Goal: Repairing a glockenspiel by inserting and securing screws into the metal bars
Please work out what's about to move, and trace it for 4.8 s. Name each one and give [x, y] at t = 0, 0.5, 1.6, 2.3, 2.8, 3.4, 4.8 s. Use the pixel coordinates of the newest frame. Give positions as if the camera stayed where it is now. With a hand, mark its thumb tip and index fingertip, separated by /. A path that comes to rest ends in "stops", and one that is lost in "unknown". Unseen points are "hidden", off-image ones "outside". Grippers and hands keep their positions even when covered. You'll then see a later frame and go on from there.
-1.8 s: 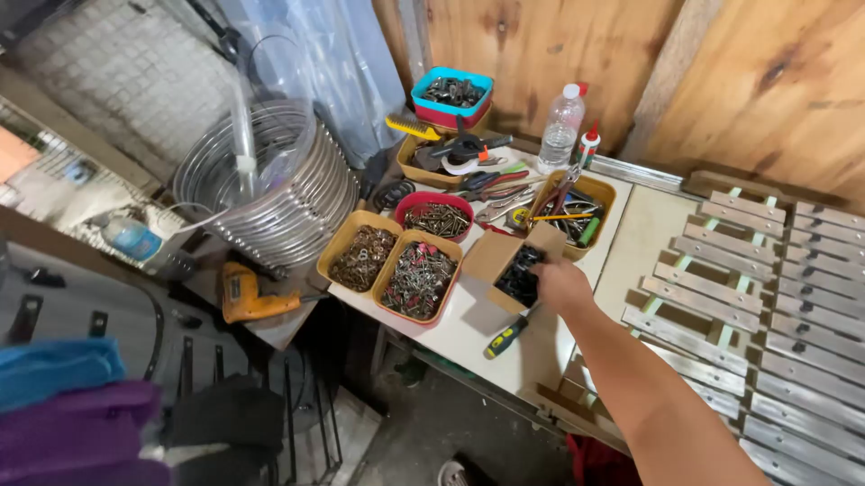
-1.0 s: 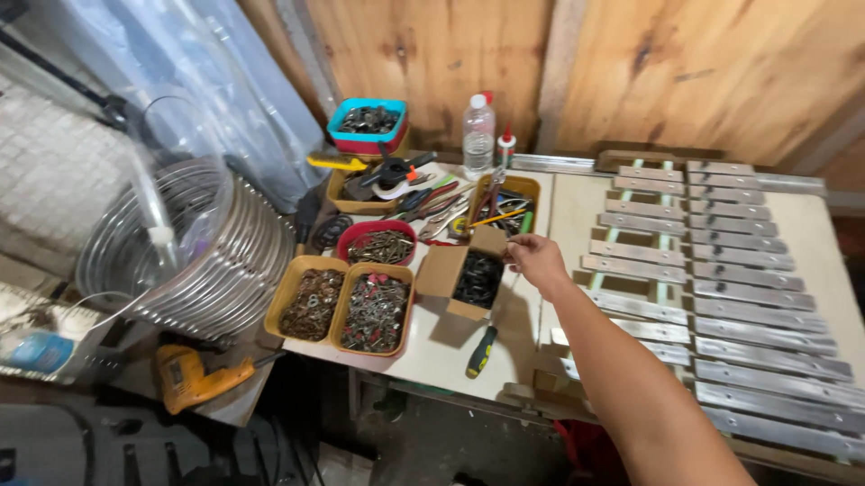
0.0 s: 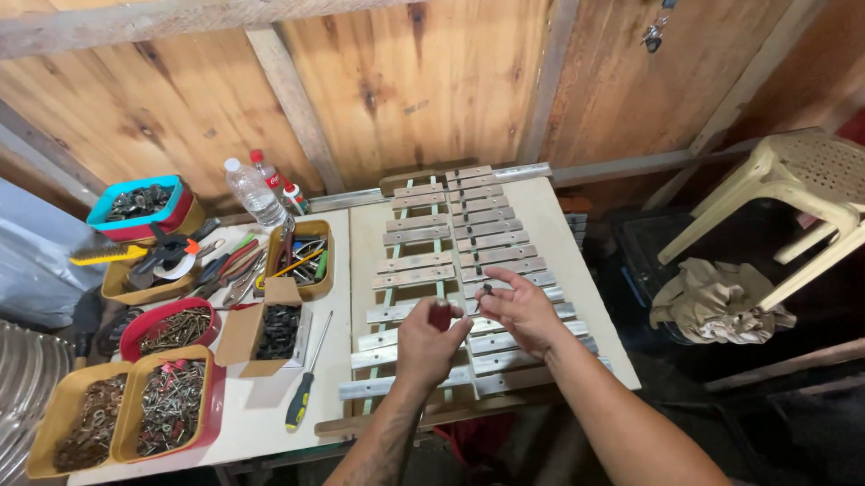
small black screw: [487, 288] [494, 292] [500, 275] [485, 287] [483, 289] [483, 288] hidden
red-handled screwdriver with silver cap: [443, 313] [465, 310] [448, 282] [421, 270] [428, 269] [428, 272] [478, 245]
left hand: [469, 325]/[456, 316] [487, 319]/[475, 309] [464, 288]/[449, 268] [441, 274]/[423, 256] [446, 274]/[429, 255] [445, 277]/[428, 258] [492, 248]/[480, 234]
right hand: [483, 302]/[487, 272] [492, 307]/[497, 278] [499, 280]/[495, 273] [487, 290]/[482, 285] [484, 293]/[479, 289] [485, 291]/[480, 286] [485, 292]/[487, 292]

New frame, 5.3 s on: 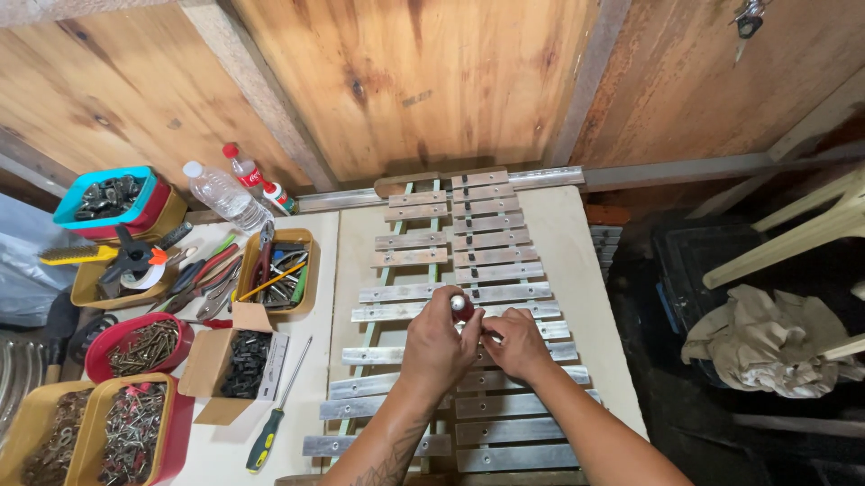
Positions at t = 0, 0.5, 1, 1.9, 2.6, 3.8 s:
red-handled screwdriver with silver cap: [461, 308] [474, 311] [490, 315] hidden hidden hidden
left hand: [480, 311]/[463, 296] [493, 316]/[470, 298] [490, 313]/[481, 305] [487, 324]/[494, 304] [501, 317]/[488, 306] [490, 320]/[488, 313]
right hand: [481, 337]/[483, 334] [480, 337]/[489, 341] [489, 335]/[497, 336] [491, 334]/[501, 339] [492, 327]/[501, 338] [489, 333]/[510, 343]

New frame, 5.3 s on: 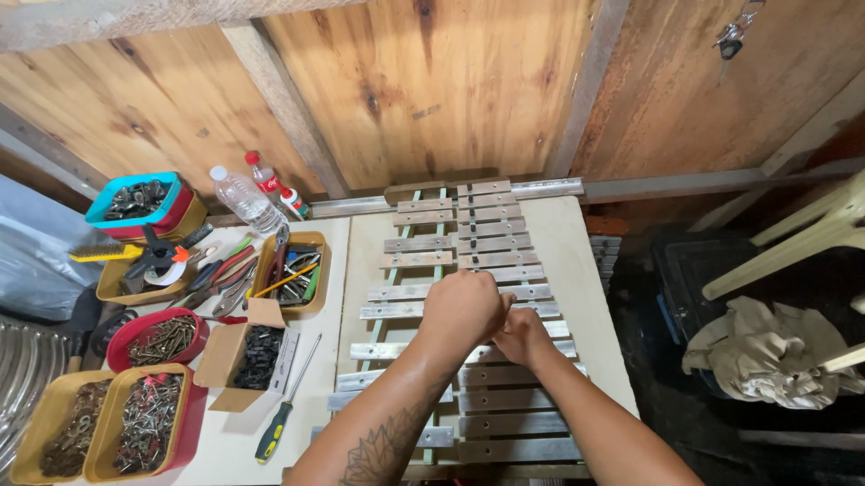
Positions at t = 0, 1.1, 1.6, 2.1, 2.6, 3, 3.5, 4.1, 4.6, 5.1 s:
left hand: [506, 298]/[482, 297] [482, 304]/[484, 309] [488, 318]/[490, 311] [494, 309]/[487, 296] [488, 311]/[485, 301] [488, 317]/[486, 306] [492, 311]/[481, 298] [494, 309]/[493, 305] [494, 290]/[481, 295] [491, 298]/[490, 298]
right hand: [488, 322]/[507, 334] [488, 327]/[501, 340] [493, 328]/[506, 338] [486, 323]/[501, 339] [481, 324]/[494, 337] [477, 322]/[496, 336] [475, 323]/[484, 330] [480, 325]/[488, 336] [477, 322]/[471, 323] [483, 324]/[487, 333]

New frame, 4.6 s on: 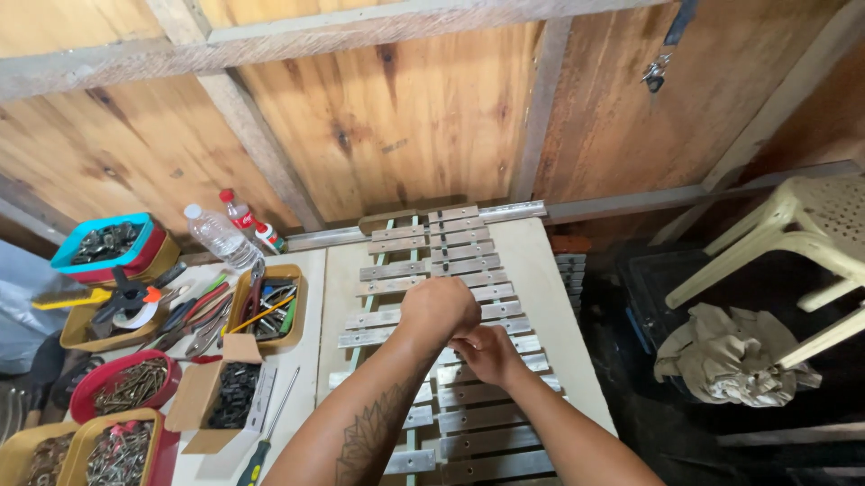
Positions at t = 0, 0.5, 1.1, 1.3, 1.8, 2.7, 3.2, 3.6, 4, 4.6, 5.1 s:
left hand: [463, 306]/[453, 313] [461, 315]/[461, 316] [472, 303]/[472, 315] [466, 302]/[461, 309] [465, 308]/[467, 319] [461, 321]/[464, 314] [487, 323]/[465, 322] [466, 322]/[465, 323] [479, 318]/[474, 323] [468, 323]/[464, 321] [469, 320]/[461, 323]
right hand: [453, 341]/[446, 343] [459, 344]/[463, 352] [462, 341]/[471, 351] [455, 339]/[460, 349] [455, 340]/[477, 355] [458, 340]/[472, 353] [449, 345]/[461, 353] [455, 340]/[477, 356] [465, 341]/[481, 356] [455, 339]/[470, 354] [456, 342]/[475, 353]

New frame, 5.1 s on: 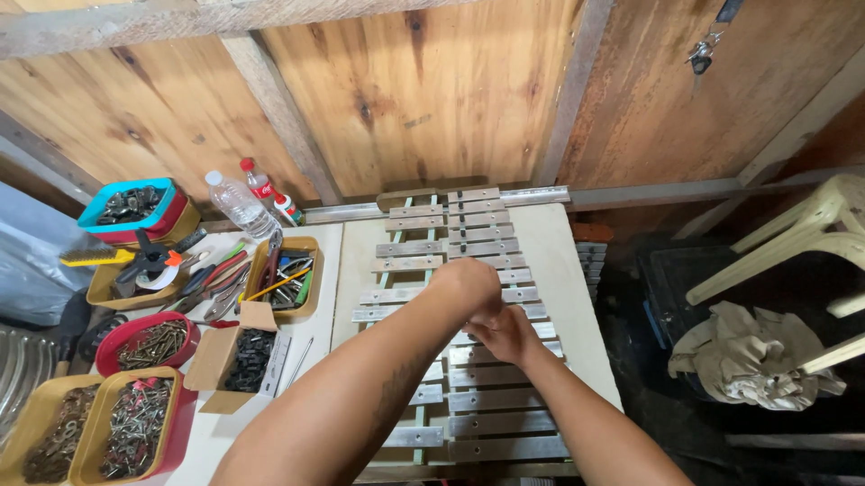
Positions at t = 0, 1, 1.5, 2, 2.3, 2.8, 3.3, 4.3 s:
red-handled screwdriver with silver cap: hidden hidden hidden [469, 315] hidden hidden hidden [474, 285]
left hand: [485, 302]/[477, 304] [475, 316]/[465, 307] [493, 311]/[483, 311] [473, 310]/[472, 303] [489, 305]/[490, 304] [493, 297]/[487, 303] [495, 290]/[490, 294] [465, 261]/[464, 258]
right hand: [469, 323]/[487, 336] [459, 326]/[473, 335] [469, 326]/[487, 336] [459, 327]/[473, 331] [461, 326]/[481, 336] [463, 327]/[478, 334] [464, 325]/[476, 333] [497, 319]/[490, 317]

